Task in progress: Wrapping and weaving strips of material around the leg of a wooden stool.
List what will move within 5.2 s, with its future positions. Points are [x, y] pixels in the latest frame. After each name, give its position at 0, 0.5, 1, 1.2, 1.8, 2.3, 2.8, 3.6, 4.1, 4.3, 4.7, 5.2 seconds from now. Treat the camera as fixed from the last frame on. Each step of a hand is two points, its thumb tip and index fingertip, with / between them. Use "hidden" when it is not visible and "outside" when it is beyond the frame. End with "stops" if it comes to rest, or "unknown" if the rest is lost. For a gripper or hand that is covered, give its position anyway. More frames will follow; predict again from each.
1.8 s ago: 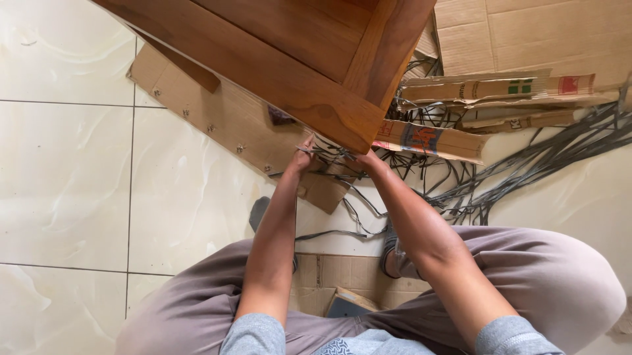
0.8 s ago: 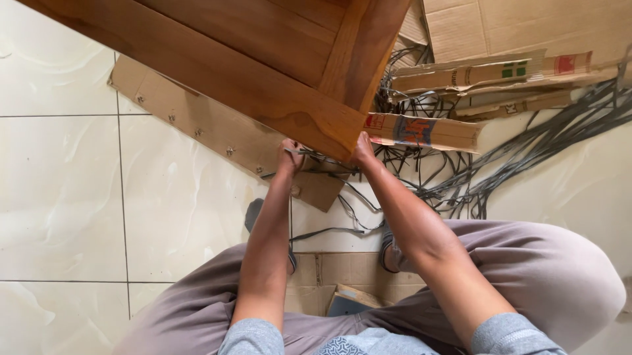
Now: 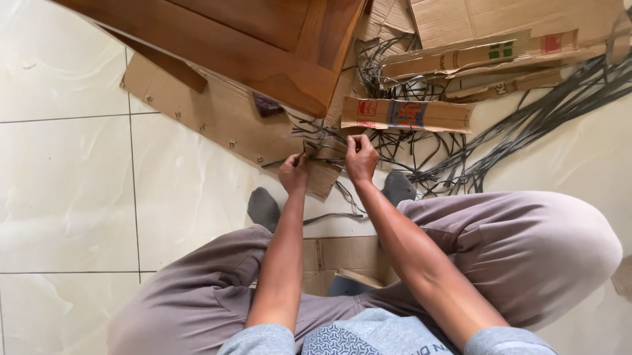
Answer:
left hand: [305, 154]/[304, 155] [319, 163]/[316, 161] [324, 163]/[321, 163] [323, 165]/[320, 165] [314, 170]/[314, 163] [315, 163]/[316, 167] [302, 154]/[313, 157] [315, 160]/[318, 157] [312, 165]/[306, 164] [308, 161]/[303, 157] [303, 151]/[300, 154] [313, 162]/[314, 160]
right hand: [349, 139]/[350, 139] [325, 168]/[328, 168] [320, 179]/[319, 177] [331, 165]/[331, 161] [320, 161]/[318, 158] [319, 165]/[317, 162] [319, 163]/[321, 163] [322, 163]/[318, 161] [322, 161]/[320, 157] [328, 157]/[328, 152] [336, 149]/[335, 147] [332, 157]/[330, 151]

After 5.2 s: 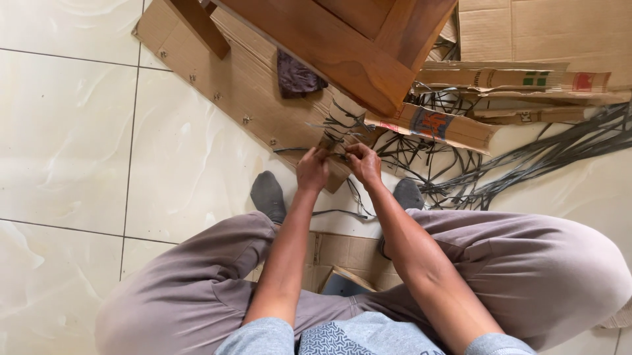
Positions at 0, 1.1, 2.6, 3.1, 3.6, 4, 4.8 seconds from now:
black tying strip: [335, 154] [337, 154] [336, 147] [336, 147] [336, 149] [335, 146] [328, 137]
left hand: [328, 159]/[329, 157] [338, 162]/[338, 158] [332, 144]/[336, 148] [331, 146]/[334, 147] [335, 152]/[335, 148] [327, 146]/[331, 144] [326, 141]/[325, 137]

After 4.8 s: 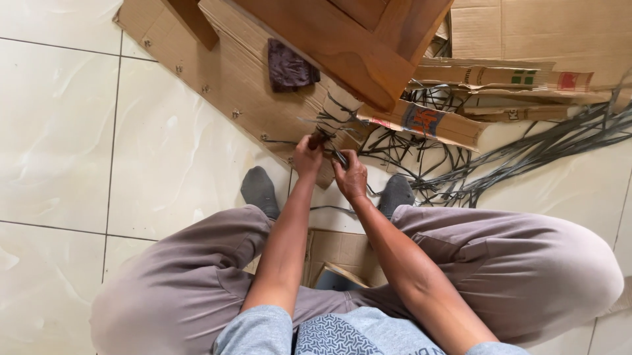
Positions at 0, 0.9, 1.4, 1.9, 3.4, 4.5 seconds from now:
wooden chair: [338, 35] [338, 35] [338, 35] [344, 19] outside [300, 1]
cardboard strip with red and blue print: [422, 121] [422, 121] [422, 121] [422, 121] [447, 119] [493, 178]
cardboard strip with green and red print: [501, 76] [501, 76] [501, 76] [501, 76] [566, 95] [594, 103]
tangle of short black strips: [410, 153] [410, 153] [410, 153] [410, 153] [446, 148] [477, 116]
left hand: [320, 143]/[319, 139] [204, 18]/[202, 11] unknown
right hand: [333, 162]/[339, 154] [406, 95]/[408, 90] [345, 161]/[352, 144] [364, 174]/[347, 154] [439, 106]/[448, 95] [398, 152]/[393, 141]

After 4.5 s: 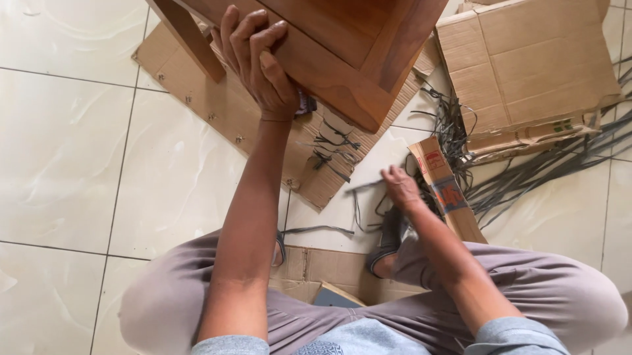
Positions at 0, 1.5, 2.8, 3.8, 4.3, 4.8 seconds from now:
wooden chair: [321, 44] outside outside [295, 15] [300, 14] outside
large flat cardboard mat: [296, 133] [275, 120] [274, 86] [302, 148] [295, 145] [305, 129]
left hand: [264, 56]/[286, 32] outside outside [197, 113]/[174, 119] [210, 110]/[197, 101] [272, 110]/[247, 85]
right hand: [391, 181]/[386, 171] [417, 105]/[421, 70] [408, 28]/outside outside [376, 27]/[444, 7] outside

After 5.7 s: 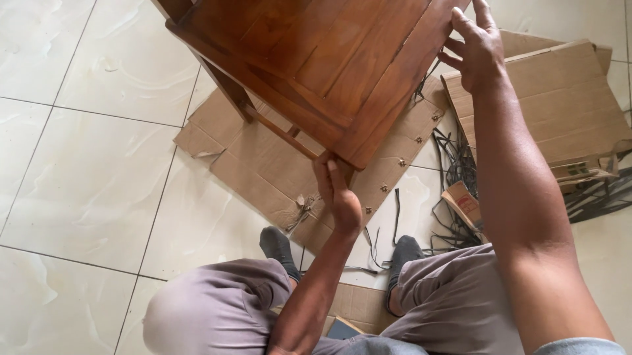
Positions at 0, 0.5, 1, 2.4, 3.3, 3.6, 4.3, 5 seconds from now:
wooden chair: [321, 59] [315, 80] [296, 113] stops
cardboard strip with red and blue print: [464, 209] [464, 209] [487, 240] [387, 187] [338, 192] [334, 187] [342, 179] [340, 178]
large flat cardboard mat: [296, 163] [296, 176] [289, 181] stops
left hand: [331, 167]/[338, 151] [337, 178]/[338, 168] [349, 227]/[351, 227] [382, 201]/[368, 189] [350, 190]/[323, 170] [347, 189]/[322, 170] [354, 192]/[316, 173] [352, 211]/[323, 199]
right hand: [456, 16]/outside [422, 83]/[411, 88] [440, 206]/[443, 201] [391, 201]/[385, 173] [345, 189]/[351, 160] [344, 188]/[349, 164] [371, 191]/[371, 187] [366, 259]/[370, 256]

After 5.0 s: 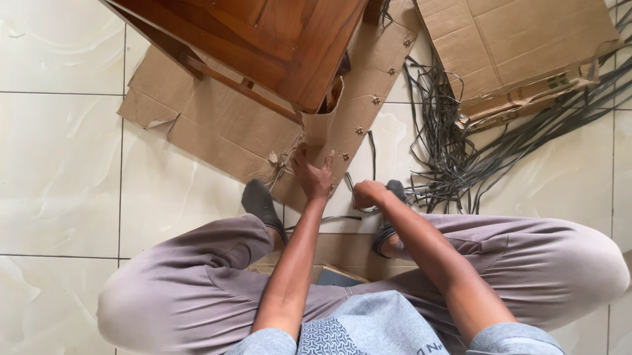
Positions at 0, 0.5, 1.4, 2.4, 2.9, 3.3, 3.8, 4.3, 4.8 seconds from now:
cardboard strip with red and blue print: [319, 120] [319, 120] [319, 120] [319, 120] [316, 123] [308, 125] [309, 123] [307, 127] [307, 141]
thin black tying strip: [367, 208] [366, 205] [381, 181] [342, 160] [356, 149] [357, 146] [336, 122] [334, 141] [348, 123]
left hand: [335, 153]/[303, 144] [342, 169]/[338, 168] [354, 171]/[352, 168] [332, 150]/[336, 151] [342, 134]/[286, 121] [333, 117]/[280, 101] [335, 124]/[301, 102] [328, 133]/[304, 108] [298, 121]/[297, 103]
right hand: [357, 202]/[361, 199] [372, 181]/[380, 181] [408, 154]/[409, 154] [348, 164]/[348, 158] [362, 147]/[368, 154] [351, 128]/[354, 135] [336, 90]/[330, 90] [298, 134]/[308, 101] [287, 136]/[300, 112]

